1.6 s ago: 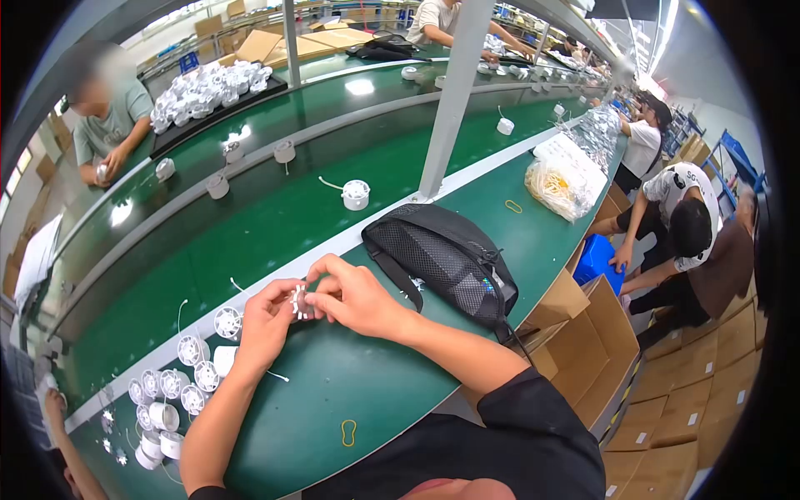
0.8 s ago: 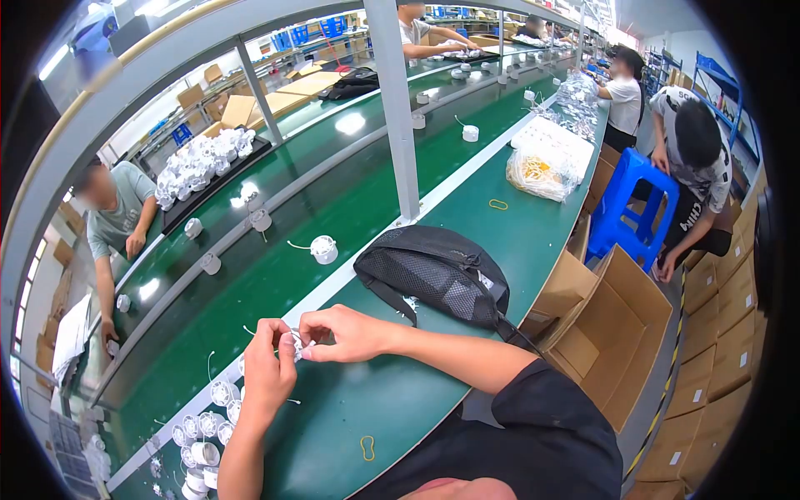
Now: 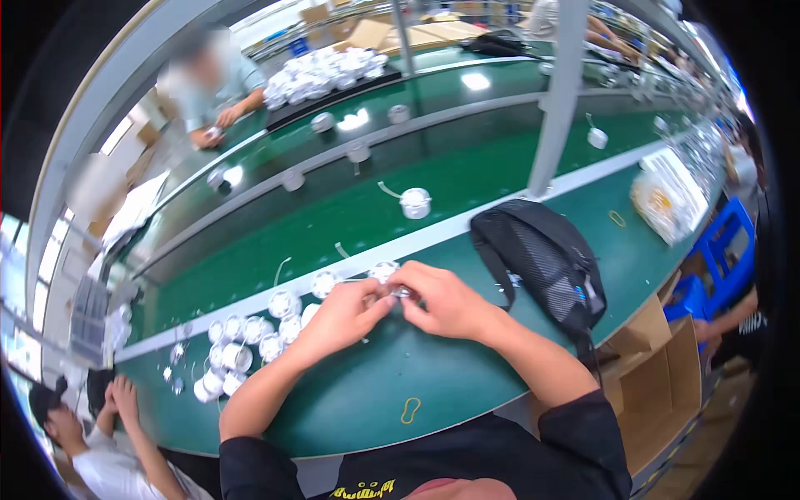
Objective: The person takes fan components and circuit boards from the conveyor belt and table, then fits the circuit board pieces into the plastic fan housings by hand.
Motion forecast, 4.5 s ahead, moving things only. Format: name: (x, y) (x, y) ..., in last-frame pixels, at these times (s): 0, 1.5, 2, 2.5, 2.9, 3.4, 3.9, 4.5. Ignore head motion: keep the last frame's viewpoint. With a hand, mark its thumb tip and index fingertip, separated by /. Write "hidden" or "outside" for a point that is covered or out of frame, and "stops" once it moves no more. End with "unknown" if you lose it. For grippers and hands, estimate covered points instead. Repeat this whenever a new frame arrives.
star-shaped circuit board: (394, 291) (400, 275) (410, 258) (401, 268) (410, 278) (419, 295) (409, 301) hidden
white fan housing: (385, 274) hidden (397, 291) (402, 306) (408, 302) (407, 305) stops
left hand: (387, 299)/(381, 300) (381, 283)/(381, 263) (393, 311)/(392, 286) (393, 316)/(388, 312) (396, 314)/(391, 309) (396, 311)/(392, 304) (395, 315)/(390, 302) (403, 317)/(393, 288)
right hand: (404, 301)/(392, 281) (401, 276)/(399, 273) (412, 256)/(408, 258) (401, 271)/(405, 272) (411, 276)/(412, 275) (422, 305)/(424, 300) (415, 302)/(412, 291) (417, 292)/(410, 275)

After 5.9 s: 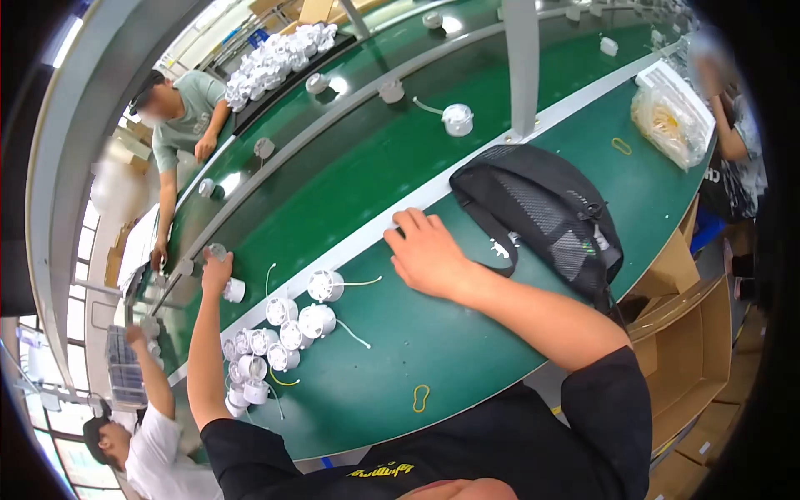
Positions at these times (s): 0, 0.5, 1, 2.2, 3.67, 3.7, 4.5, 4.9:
white fan housing: (234, 290) (234, 290) (226, 310) (205, 373) hidden hidden hidden hidden
white fan housing: (216, 254) (228, 272) hidden hidden hidden hidden hidden hidden
white fan housing: (458, 120) (458, 120) (458, 120) (458, 120) (345, 256) (352, 270) (371, 273) (386, 270)
left hand: (230, 257)/(203, 246) (222, 261)/(224, 264) (232, 309)/(225, 297) (249, 347)/(242, 334) (295, 357)/(283, 331) (295, 358)/(284, 331) (235, 211)/(226, 188) (271, 157)/(264, 153)
right hand: (396, 261)/(390, 236) (404, 271)/(396, 244) (409, 275)/(399, 252) (404, 277)/(383, 249) (361, 269)/(333, 245) (369, 275)/(339, 251) (365, 297)/(350, 255) (367, 293)/(350, 253)

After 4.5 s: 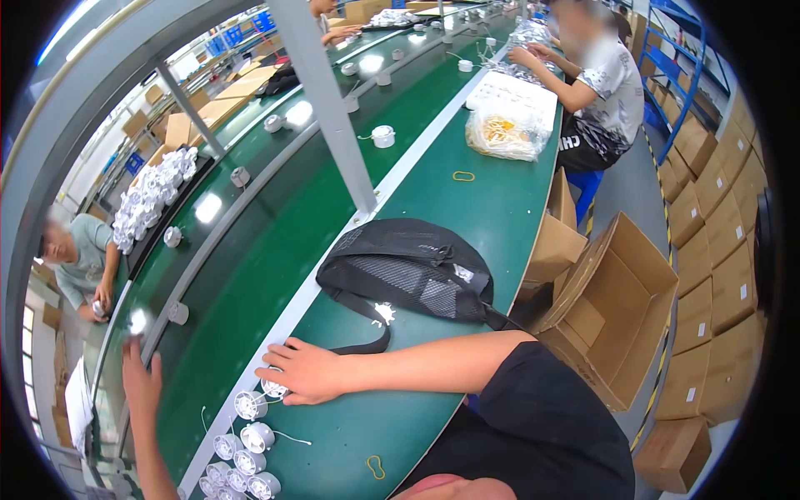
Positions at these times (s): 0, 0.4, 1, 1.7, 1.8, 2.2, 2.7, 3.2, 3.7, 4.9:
white fan housing: (275, 382) (269, 386) (265, 391) hidden hidden hidden hidden hidden hidden (269, 422)
white fan housing: (179, 312) (179, 312) (195, 312) (302, 371) (299, 382) (285, 406) (287, 406) (289, 407) hidden (286, 404)
left hand: (153, 358)/(139, 338) (167, 296)/(160, 294) (196, 299)/(193, 294) (311, 368)/(300, 346) (314, 388)/(299, 364) (309, 405)/(292, 385) (308, 408)/(293, 387) (306, 409)/(293, 386) (309, 390)/(302, 373) outside
right hand: (288, 402)/(260, 371) (288, 398)/(259, 370) (288, 401)/(261, 371) (316, 317)/(321, 308) (319, 323)/(323, 315) (288, 270)/(306, 279) outside (270, 337)/(273, 334) (279, 352)/(272, 344) (295, 344)/(281, 338)

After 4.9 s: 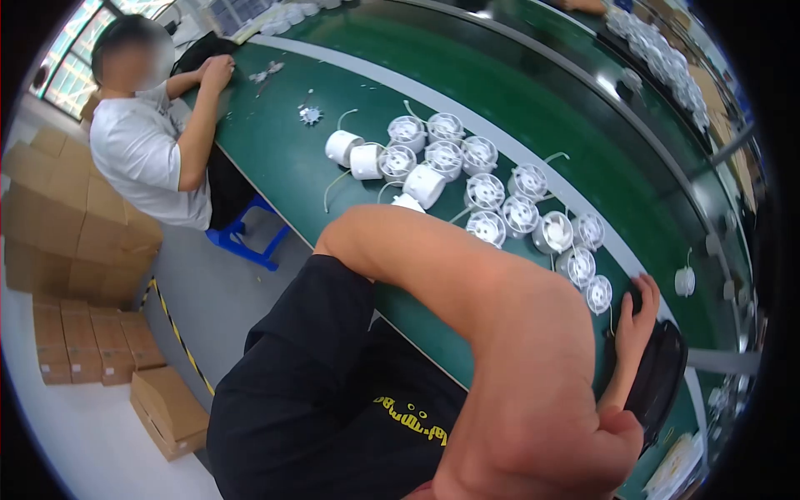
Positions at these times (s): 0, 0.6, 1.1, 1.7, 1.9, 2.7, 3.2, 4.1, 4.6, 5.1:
white fan housing: (598, 294) (598, 294) (598, 294) (573, 297) (566, 288) (554, 254) (537, 240) stops
white fan housing: (589, 231) (589, 231) (589, 231) (587, 221) (583, 220) hidden hidden (548, 176) stops
left hand: (592, 473)/(603, 435) (628, 398)/(614, 351) (634, 339)/(664, 347) (561, 308)/(591, 279) (554, 296)/(579, 267) (568, 250)/(588, 210) (551, 242)/(576, 207) (513, 373)/(529, 371) (523, 356)/(539, 353) (519, 362)/(539, 357)
right hand: (631, 297)/(636, 281) (627, 302)/(634, 282) (627, 304)/(636, 292) (605, 310)/(606, 294) (603, 307)/(604, 293) (600, 304)/(600, 294) (604, 308)/(605, 297) (619, 308)/(621, 299) stops

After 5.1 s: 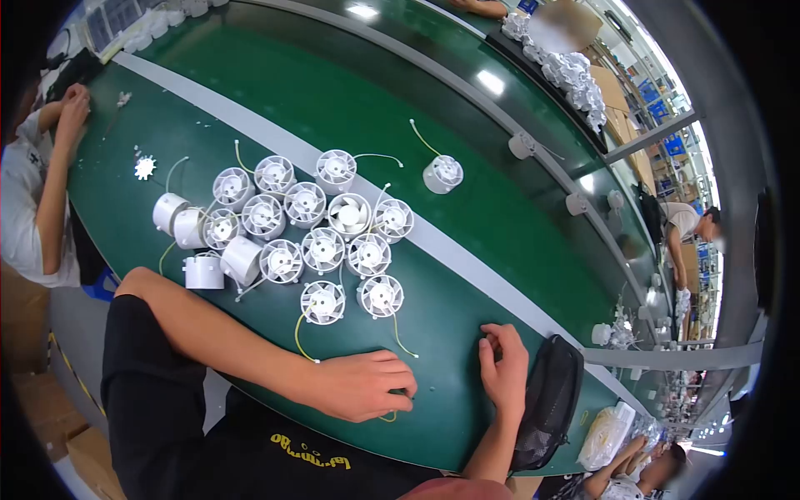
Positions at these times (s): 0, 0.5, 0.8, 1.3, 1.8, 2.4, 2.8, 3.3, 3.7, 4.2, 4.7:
white fan housing: (442, 174) (442, 174) (433, 154) (489, 175) (430, 276) stops
white fan housing: (576, 203) (576, 203) (576, 203) (576, 203) (576, 203) (521, 108) (512, 147) (491, 223) (459, 307) (445, 341) (434, 346)
white fan housing: (521, 145) (521, 145) (521, 145) (521, 145) (521, 145) (521, 145) (470, 104) (504, 158) (470, 210) (396, 315) (401, 321)
bunch of circuit boards with wires: (621, 331) (621, 331) (621, 331) (621, 331) (621, 331) (621, 331) (621, 331) (621, 331) (621, 331) (621, 331) (577, 265)
left hand: (386, 414)/(405, 408) (391, 412)/(399, 406) (389, 413)/(396, 408) (380, 414)/(396, 409) (382, 413)/(400, 408) (391, 411)/(404, 404) (391, 412)/(402, 404) (380, 412)/(400, 407) (383, 410)/(417, 407) (395, 400)/(423, 387) (392, 401)/(418, 389)
right hand: (486, 342)/(486, 332) (481, 288)/(483, 272) (427, 159)/(422, 124) (465, 193)/(483, 165) (457, 277)/(464, 237) (480, 81)/(509, 93) (447, 80)/(476, 90) (493, 153)/(518, 151) (452, 323)/(478, 294) (586, 283)/(615, 274) (593, 280)/(618, 262)

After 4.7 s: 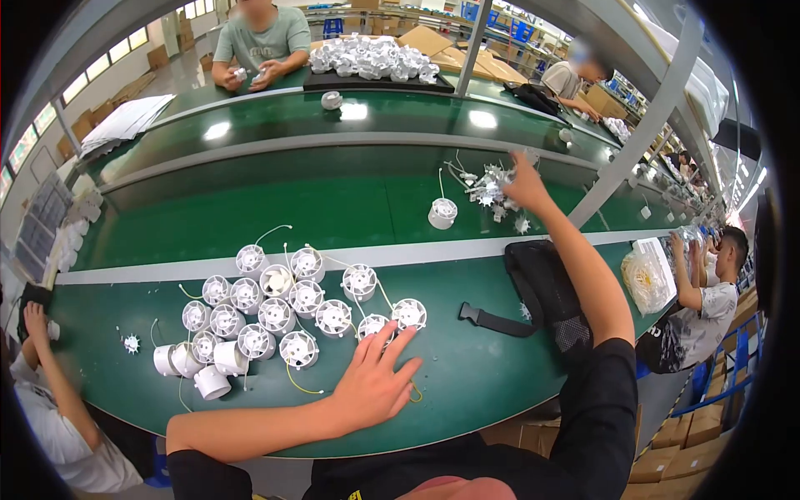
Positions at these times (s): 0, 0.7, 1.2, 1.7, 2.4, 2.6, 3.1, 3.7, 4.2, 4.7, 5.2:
white fan housing: (374, 330) (355, 341) (356, 345) stops
bunch of circuit boards with wires: (506, 187) (523, 176) (508, 301) (518, 307) (513, 300) stops
white fan housing: (442, 212) (442, 212) (442, 212) (395, 223) (478, 376) (466, 375) (448, 364) (448, 364) (448, 364) (451, 365) (445, 398)
star-shaped circuit board: hidden hidden hidden (493, 362) (509, 354) (501, 324) (489, 355) (473, 391) (478, 415) (509, 368) (460, 351)
left hand: (407, 389)/(417, 365) (392, 375)/(397, 350) (394, 375)/(398, 348) (400, 234)/(410, 202) (491, 381)/(498, 353) (473, 365)/(475, 358) (388, 298)/(420, 299) (461, 397)/(457, 403) (465, 420)/(469, 414) (462, 371)/(467, 351) (446, 393)/(429, 390)
right hand: (504, 184)/(511, 154) (540, 179)/(537, 157) (515, 313)/(512, 273) (524, 311)/(525, 289) (521, 347)/(520, 351) (523, 291)/(519, 296) (448, 337)/(452, 337) (483, 400)/(476, 372) (484, 421)/(485, 402) (502, 380)/(502, 374) (461, 357)/(463, 352)

